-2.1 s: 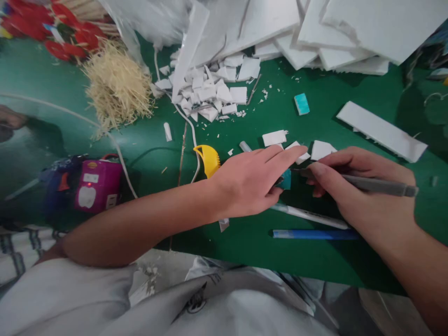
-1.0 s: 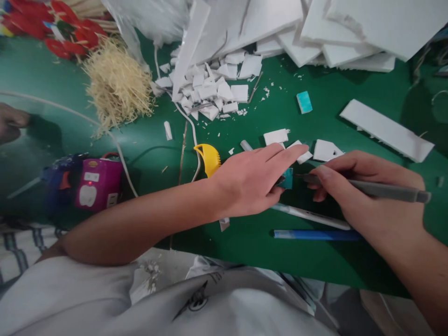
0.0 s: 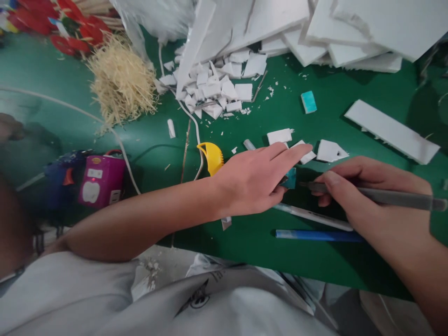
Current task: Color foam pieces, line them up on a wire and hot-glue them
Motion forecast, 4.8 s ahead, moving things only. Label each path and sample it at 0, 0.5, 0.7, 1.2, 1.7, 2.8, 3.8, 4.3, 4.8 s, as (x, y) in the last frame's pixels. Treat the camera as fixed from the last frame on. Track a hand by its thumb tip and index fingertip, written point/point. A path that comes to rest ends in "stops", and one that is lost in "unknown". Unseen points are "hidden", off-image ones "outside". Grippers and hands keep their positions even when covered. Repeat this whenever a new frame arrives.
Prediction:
grey marker pen: (374, 196) (369, 195) (375, 197) (368, 200) (367, 186) (365, 190) (364, 197) (363, 201) (368, 201)
right hand: (319, 168)/(320, 186) (313, 173)/(316, 188) (319, 171)/(321, 190) (317, 176)/(316, 192) (311, 163)/(315, 171) (310, 169)/(313, 179) (313, 174)/(312, 185) (314, 179)/(313, 192) (310, 179)/(311, 188)

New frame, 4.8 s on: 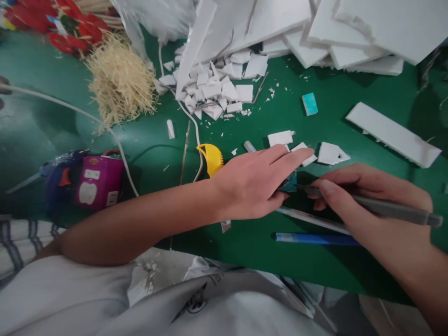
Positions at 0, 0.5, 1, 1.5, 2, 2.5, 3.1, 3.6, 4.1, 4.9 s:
grey marker pen: (371, 205) (364, 206) (370, 207) (367, 207) (359, 206) (362, 191) (358, 188) (351, 188) (398, 190) (406, 197)
left hand: (278, 185)/(305, 154) (276, 182)/(304, 153) (277, 182)/(303, 153) (276, 182)/(304, 153) (274, 183)/(303, 152) (276, 183)/(304, 150) (277, 182)/(305, 149) (277, 181)/(303, 149) (277, 182)/(305, 148) (246, 153)/(247, 157)
right hand: (312, 182)/(312, 191) (310, 184)/(310, 194) (314, 181)/(315, 193) (313, 184)/(313, 196) (308, 184)/(309, 195) (311, 170)/(314, 177) (308, 171)/(313, 180) (302, 172)/(309, 178) (334, 160)/(339, 167) (339, 170)/(342, 175)

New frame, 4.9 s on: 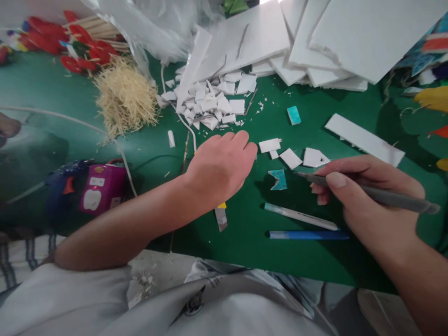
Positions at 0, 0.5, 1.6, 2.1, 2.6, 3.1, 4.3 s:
grey marker pen: (367, 191) (346, 189) (317, 119) (246, 106) stops
notched foam tail piece, teal on one side: (279, 179) (279, 179) (279, 179) (279, 179) (280, 186) (282, 194) (254, 172)
left hand: (240, 159)/(241, 162) (255, 169)/(255, 173) (267, 132)/(263, 131) (270, 163)/(266, 143) (275, 189)/(285, 173) (279, 194)/(280, 176) (250, 139)/(261, 120)
right hand: (316, 171)/(319, 175) (316, 178)/(307, 178) (383, 178)/(340, 151) (332, 163)/(333, 153) (330, 158)/(331, 147) (325, 160)/(326, 148) (320, 163)/(320, 150)

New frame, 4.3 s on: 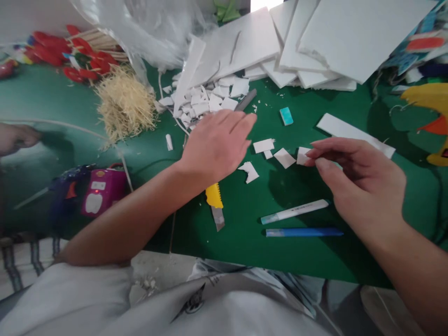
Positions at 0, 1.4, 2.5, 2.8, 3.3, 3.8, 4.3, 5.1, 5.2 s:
notched foam tail piece, teal on one side: (249, 172) (249, 172) (249, 160) hidden hidden hidden hidden hidden hidden
wide foam segment, teal on one side: (263, 146) (259, 143) (257, 152) (257, 154) (257, 162) (257, 162) (255, 160) (253, 157) (252, 157)
squarish foam segment, teal on one side: (284, 158) (284, 158) (284, 158) (284, 158) (284, 158) (342, 121) (287, 156) stops
left hand: (245, 140)/(255, 121) (256, 149)/(259, 142) (249, 161)/(252, 143) (253, 158)/(257, 141) (251, 165)/(258, 149) (250, 165)/(257, 150) (248, 162)/(254, 149) (248, 161)/(251, 147) (247, 161)/(251, 147)
right hand: (311, 161)/(310, 149) (308, 161)/(303, 156) (310, 160)/(302, 157) (308, 160)/(302, 158) (296, 167)/(276, 151) (343, 120)/(328, 104) (287, 162)/(274, 144) (283, 125)/(275, 110) (284, 123)/(275, 109)

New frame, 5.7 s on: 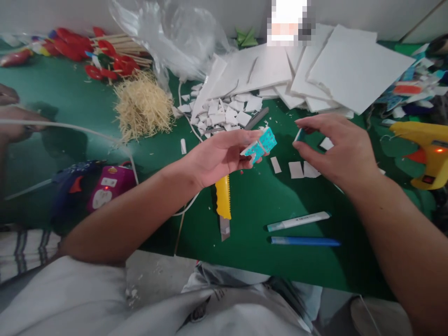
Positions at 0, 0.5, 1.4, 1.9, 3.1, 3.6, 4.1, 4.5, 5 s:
wide foam segment, teal on one side: (267, 141) (263, 156) (258, 157) (258, 157) (259, 168) stops
squarish foam segment, teal on one side: (296, 170) (296, 170) (296, 170) hidden (297, 167) (284, 166) stops
small rectangular foam segment, teal on one side: (299, 136) (298, 150) (281, 153) (283, 152) (290, 148) (290, 148) (290, 148) (303, 145) (300, 167)
left hand: (250, 131)/(270, 143) (262, 161)/(265, 139) (255, 161)/(262, 140) (255, 161)/(260, 141) (255, 170)/(263, 153) stops
right hand: (295, 141)/(290, 124) (296, 153)/(283, 140) (281, 157)/(276, 145) (280, 153)/(272, 147) (296, 170)/(280, 156) (284, 167)/(272, 156) (282, 148)/(283, 139) (301, 149)/(288, 140) (300, 170)/(282, 152)

